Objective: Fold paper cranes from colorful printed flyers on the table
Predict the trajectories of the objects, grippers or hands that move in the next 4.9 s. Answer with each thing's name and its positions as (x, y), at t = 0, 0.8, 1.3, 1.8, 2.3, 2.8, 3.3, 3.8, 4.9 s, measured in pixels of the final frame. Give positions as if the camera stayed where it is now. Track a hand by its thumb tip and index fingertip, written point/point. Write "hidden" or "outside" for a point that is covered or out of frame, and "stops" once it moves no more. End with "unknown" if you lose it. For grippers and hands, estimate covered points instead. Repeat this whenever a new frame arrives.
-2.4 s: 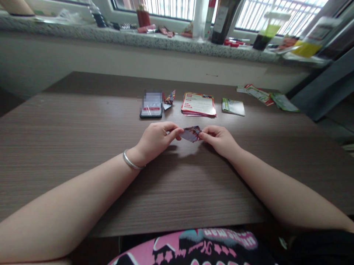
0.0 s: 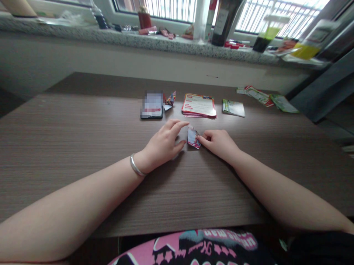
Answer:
partly folded colorful flyer paper: (194, 138) (194, 138) (194, 138) (192, 146) (191, 145) (191, 144) (192, 143) (191, 144) (191, 141)
left hand: (184, 140)/(190, 125) (189, 153)/(196, 146) (186, 146)/(191, 145) (185, 149)/(187, 144) (186, 146)/(184, 144) (184, 144)/(184, 140) (184, 145)/(185, 143) (183, 143)/(179, 144) (185, 142)/(183, 143)
right hand: (196, 137)/(204, 146) (199, 137)/(193, 128) (199, 137)/(197, 135) (193, 155)/(188, 143) (195, 150)/(194, 146) (196, 144)/(194, 138) (196, 146)/(196, 144) (199, 143)/(201, 145) (197, 144)/(196, 136)

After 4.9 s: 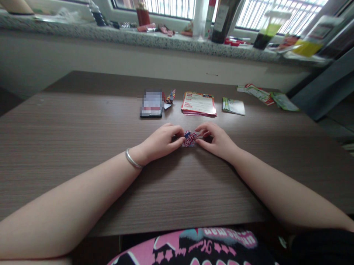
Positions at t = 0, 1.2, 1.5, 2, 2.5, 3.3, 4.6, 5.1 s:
left hand: (184, 140)/(182, 140) (183, 145)/(192, 140) (183, 146)/(191, 142) (185, 148)/(193, 143) (184, 141)/(184, 138) (186, 140)/(184, 132) (183, 140)/(186, 140) (182, 141)/(186, 143)
right hand: (197, 142)/(196, 134) (200, 141)/(194, 142) (202, 143)/(195, 145) (206, 147)/(199, 148) (196, 153)/(189, 149) (191, 142)/(195, 135) (196, 142)/(192, 141) (197, 142)/(191, 144)

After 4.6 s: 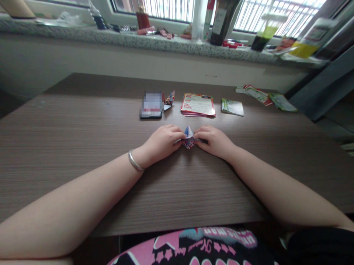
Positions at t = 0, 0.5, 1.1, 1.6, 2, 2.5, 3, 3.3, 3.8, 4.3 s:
partly folded colorful flyer paper: (189, 138) (189, 141) (189, 143) (189, 143) (189, 142) (190, 144) (189, 144) (190, 146) (191, 150) (191, 145)
left hand: (183, 141)/(185, 141) (182, 142)/(185, 144) (181, 144)/(184, 144) (178, 145)/(182, 146) (182, 144)/(180, 145) (185, 143)/(187, 139) (183, 146)/(180, 140) (185, 150)/(184, 141) (185, 152)/(185, 144) (187, 148)/(186, 144)

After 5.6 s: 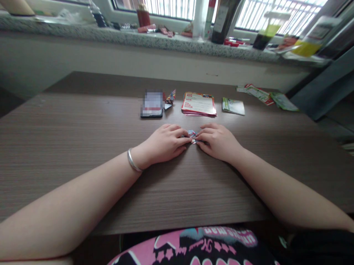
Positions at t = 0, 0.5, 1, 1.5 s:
left hand: (186, 147)/(192, 141) (184, 142)/(186, 142) (184, 138)/(185, 138) (187, 140)/(184, 136)

